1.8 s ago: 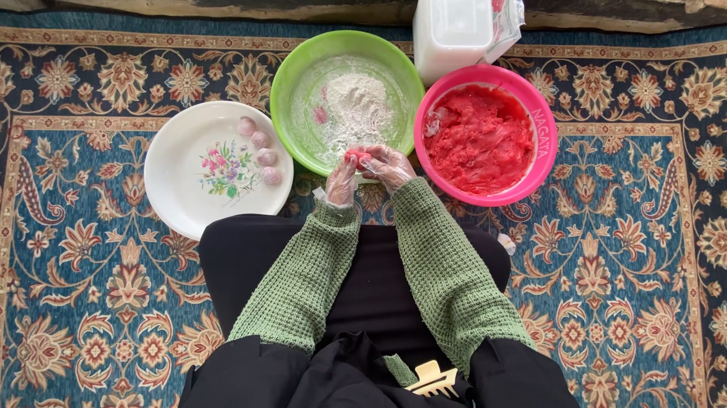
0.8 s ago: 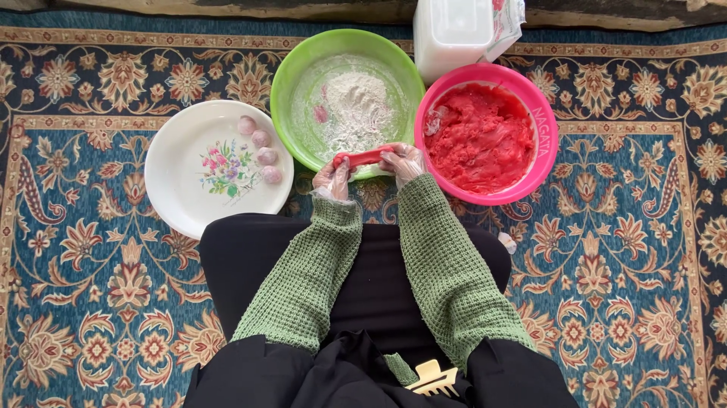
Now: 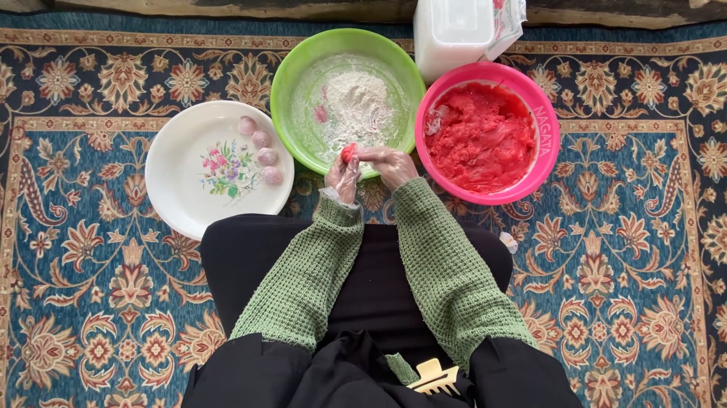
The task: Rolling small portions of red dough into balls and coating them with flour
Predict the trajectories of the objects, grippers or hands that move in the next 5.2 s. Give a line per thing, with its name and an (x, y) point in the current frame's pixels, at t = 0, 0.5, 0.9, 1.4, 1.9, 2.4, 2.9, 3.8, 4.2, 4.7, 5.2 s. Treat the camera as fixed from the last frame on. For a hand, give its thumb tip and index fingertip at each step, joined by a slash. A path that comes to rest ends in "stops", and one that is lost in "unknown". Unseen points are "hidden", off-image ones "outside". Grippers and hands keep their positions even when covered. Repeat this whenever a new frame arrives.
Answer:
small piece of red dough: (350, 153) (368, 154) (366, 156) (369, 160) (365, 160) (364, 161) (350, 158) (350, 154) (344, 153) (363, 159) (355, 151)
left hand: (357, 149)/(352, 144) (365, 152)/(364, 150) (373, 157)/(361, 147) (367, 153)/(364, 152) (364, 160)/(355, 149) (360, 155)/(353, 153) (344, 154)/(343, 153) (351, 153)/(352, 145) (343, 152)/(342, 142) (359, 161)/(356, 156) (349, 153)/(356, 150)
right hand: (369, 160)/(357, 152) (361, 153)/(366, 143) (362, 154)/(364, 148) (371, 154)/(374, 153) (358, 165)/(361, 156) (375, 155)/(380, 151) (374, 153)/(374, 143) (354, 161)/(347, 145) (366, 152)/(366, 135) (370, 152)/(373, 150) (367, 158)/(360, 141)

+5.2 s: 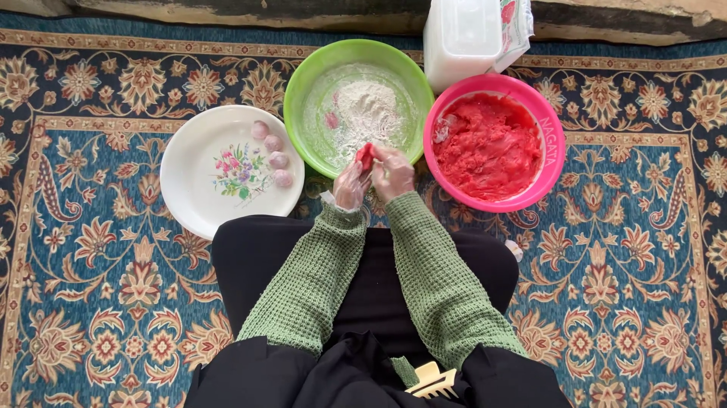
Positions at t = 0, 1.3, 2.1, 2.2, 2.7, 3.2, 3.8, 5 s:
small piece of red dough: (366, 156) (377, 162) (359, 159) (366, 159) (371, 161) (374, 161) (355, 157) (371, 171)
left hand: (360, 158)/(366, 155) (361, 159)/(363, 165) (361, 160)/(353, 150) (364, 164)/(359, 151) (373, 167)/(363, 154) (353, 160)/(350, 162) (356, 162)/(355, 153) (368, 172)/(365, 172)
right hand: (378, 162)/(372, 146) (396, 150)/(397, 148) (363, 165)/(371, 150) (366, 163)/(372, 150) (372, 162)/(370, 159) (393, 153)/(395, 154) (375, 170)/(361, 159) (358, 160)/(360, 160)

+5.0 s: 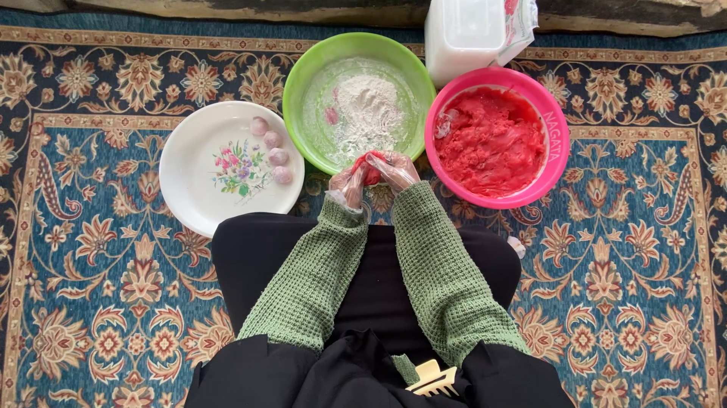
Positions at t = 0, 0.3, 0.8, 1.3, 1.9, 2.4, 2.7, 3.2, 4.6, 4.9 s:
small piece of red dough: (370, 165) (367, 165) (365, 164) (358, 158) (366, 157) (352, 157) (360, 153) (341, 154) (369, 159) (369, 155)
left hand: (367, 167)/(364, 167) (363, 156)/(363, 163) (362, 156)/(368, 162) (355, 156)/(356, 154) (369, 159)/(362, 152) (357, 150)/(358, 147) (357, 160)/(367, 159) (341, 148)/(346, 150) (360, 157)/(353, 157) (351, 152)/(346, 156)
right hand: (357, 155)/(359, 154) (362, 156)/(363, 151) (371, 146)/(369, 144) (362, 147)/(376, 139) (371, 152)/(375, 149) (365, 155)/(365, 146) (361, 156)/(363, 145) (373, 150)/(372, 143) (377, 156)/(381, 148) (388, 147)/(390, 143)

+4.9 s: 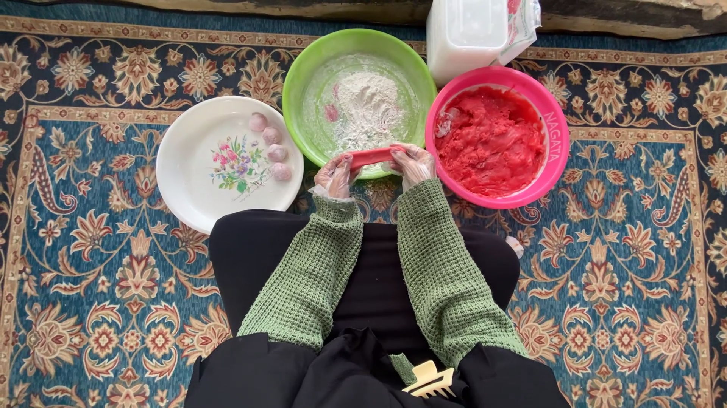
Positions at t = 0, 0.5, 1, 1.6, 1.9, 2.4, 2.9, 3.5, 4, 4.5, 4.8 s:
small piece of red dough: (371, 156) (372, 148) (355, 150) (371, 160) (376, 158) (363, 153) (358, 154) (371, 157) (374, 160) (372, 157) (365, 158)
left hand: (353, 153)/(347, 156) (369, 165)/(369, 155) (355, 157)/(347, 147) (368, 161)/(362, 158) (365, 159)/(361, 159) (365, 160)/(359, 149) (345, 155)/(345, 147) (369, 159)/(362, 151) (365, 155)/(365, 157) (368, 162)/(360, 157) (360, 161)/(357, 158)
right hand: (390, 149)/(393, 144) (370, 154)/(371, 142) (379, 145)/(383, 133) (373, 155)/(375, 153) (389, 146)/(390, 147) (375, 159)/(363, 143) (349, 154)/(358, 139) (364, 160)/(368, 153) (370, 151)/(372, 149) (358, 161)/(362, 155) (362, 162)/(368, 152)

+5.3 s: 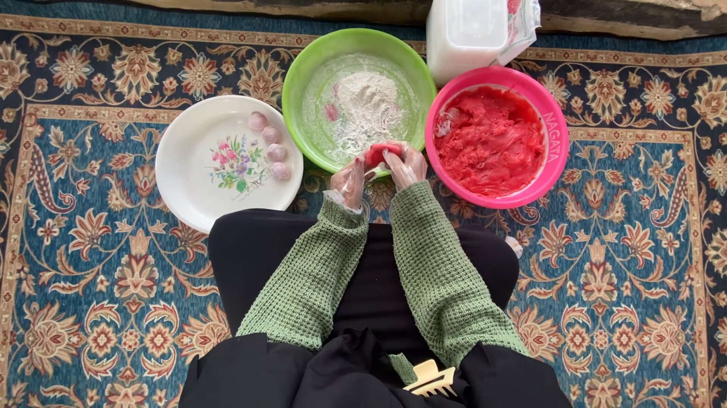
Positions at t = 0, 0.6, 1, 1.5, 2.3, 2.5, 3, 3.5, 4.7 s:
small piece of red dough: (382, 153) (352, 152) (363, 155) (363, 159) (372, 146) (356, 145) (356, 151) (371, 157) (364, 157)
left hand: (363, 156)/(371, 157) (351, 150)/(347, 147) (358, 151)/(353, 144) (374, 151)/(369, 143) (355, 161)/(356, 155) (350, 161)/(357, 146) (354, 155)/(346, 143) (362, 155)/(354, 151) (367, 160)/(357, 151)
right hand: (381, 149)/(383, 141) (361, 166)/(354, 134) (357, 159)/(365, 146) (358, 165)/(363, 148) (377, 155)/(377, 142) (373, 166)/(352, 146) (372, 140)/(382, 125) (373, 148)/(375, 147) (354, 157)/(361, 151)

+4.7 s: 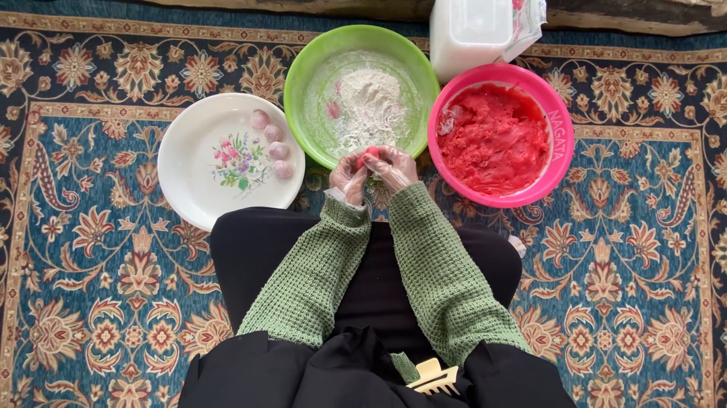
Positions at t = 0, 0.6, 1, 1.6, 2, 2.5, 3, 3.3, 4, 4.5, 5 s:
small piece of red dough: (369, 155) (378, 158) (358, 160) (374, 158) (381, 151) (383, 150) (377, 152) (379, 150) (364, 161) (368, 152) (367, 161)
left hand: (372, 158)/(362, 150) (374, 165)/(363, 154) (358, 158)/(352, 149) (373, 159)/(368, 148) (382, 166)/(377, 147) (329, 150)/(344, 130) (381, 158)/(370, 143) (383, 160)/(372, 148) (361, 153)/(357, 146) (368, 153)/(362, 144) (374, 153)/(366, 141)
right hand: (359, 156)/(366, 150) (379, 151)/(382, 146) (368, 162)/(363, 149) (369, 158)/(375, 152) (375, 150)/(376, 139) (378, 149)/(385, 136) (381, 151)/(384, 137) (374, 152)/(388, 132) (352, 173)/(355, 151) (364, 158)/(363, 148) (370, 165)/(365, 154)

